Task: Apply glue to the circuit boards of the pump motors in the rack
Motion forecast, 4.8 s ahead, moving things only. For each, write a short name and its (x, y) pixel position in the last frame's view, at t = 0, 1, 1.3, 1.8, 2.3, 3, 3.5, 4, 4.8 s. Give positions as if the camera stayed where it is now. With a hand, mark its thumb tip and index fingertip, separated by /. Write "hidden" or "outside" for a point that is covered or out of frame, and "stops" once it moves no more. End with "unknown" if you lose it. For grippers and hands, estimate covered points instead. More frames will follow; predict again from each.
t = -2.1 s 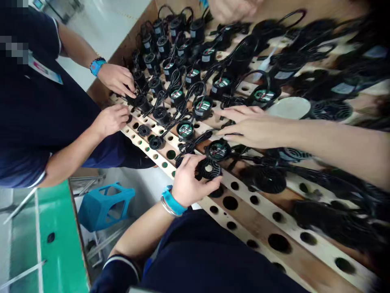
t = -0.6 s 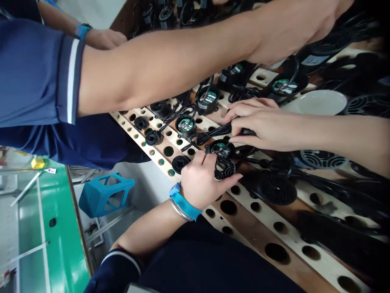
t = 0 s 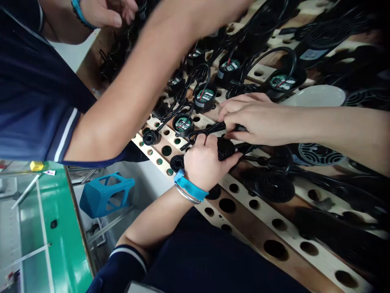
round black grille cap: (224, 150) (221, 148) (220, 149) (213, 146) (214, 141) (214, 141) (218, 145) stops
large translucent white bottle: (316, 98) (316, 98) (316, 98) (316, 98) (316, 98) (316, 98) (304, 101) (330, 92) (282, 152)
left hand: (241, 154)/(215, 143) (235, 154)/(218, 144) (234, 153)/(218, 144) (217, 157)/(213, 142) (216, 152)/(210, 145) (214, 144)/(211, 148) (214, 144)/(210, 145) stops
right hand: (225, 134)/(235, 137) (230, 145)/(254, 147) (223, 146)/(247, 157) (219, 145)/(243, 153) unknown

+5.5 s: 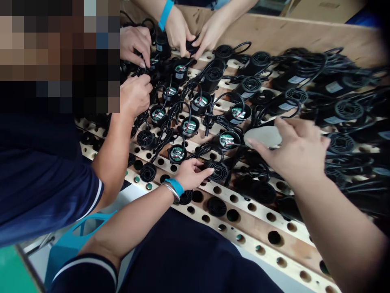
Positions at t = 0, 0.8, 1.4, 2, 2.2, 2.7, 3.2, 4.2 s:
round black grille cap: (218, 171) (218, 173) (214, 170) (211, 169) (209, 166) (206, 166) (210, 164) (210, 164)
left hand: (213, 169)/(207, 169) (213, 169)/(207, 165) (213, 168)/(207, 165) (213, 168)/(208, 167) (213, 168)/(208, 167) (217, 168)/(206, 167) (206, 183)/(200, 186) (255, 235)/(254, 214)
right hand: (251, 137)/(268, 124) (217, 158)/(229, 164) (214, 155)/(227, 161) (217, 172)/(233, 181) (216, 172)/(236, 185) (214, 176)/(234, 187) (263, 224)/(255, 211) outside/(339, 285)

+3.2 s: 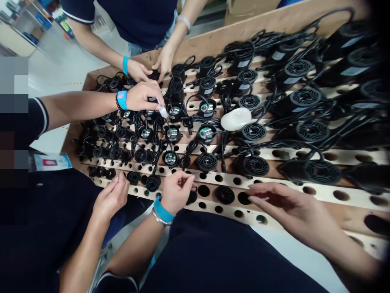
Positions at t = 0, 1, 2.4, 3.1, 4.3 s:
small white glue bottle with thin nozzle: hidden hidden outside outside (240, 127)
left hand: (195, 176)/(193, 181) (261, 211)/(251, 191) (251, 218)/(260, 195) (263, 225)/(266, 201) (241, 200)/(230, 178)
right hand: (250, 195)/(247, 188) outside/(368, 239) outside outside (230, 132)/(236, 125)

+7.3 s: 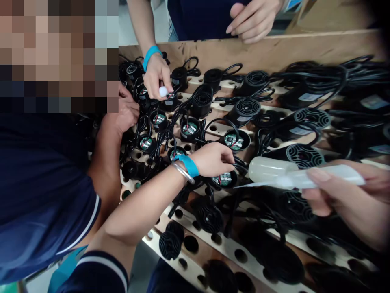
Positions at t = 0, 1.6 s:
left hand: (233, 167)/(233, 168) (244, 172)/(239, 170)

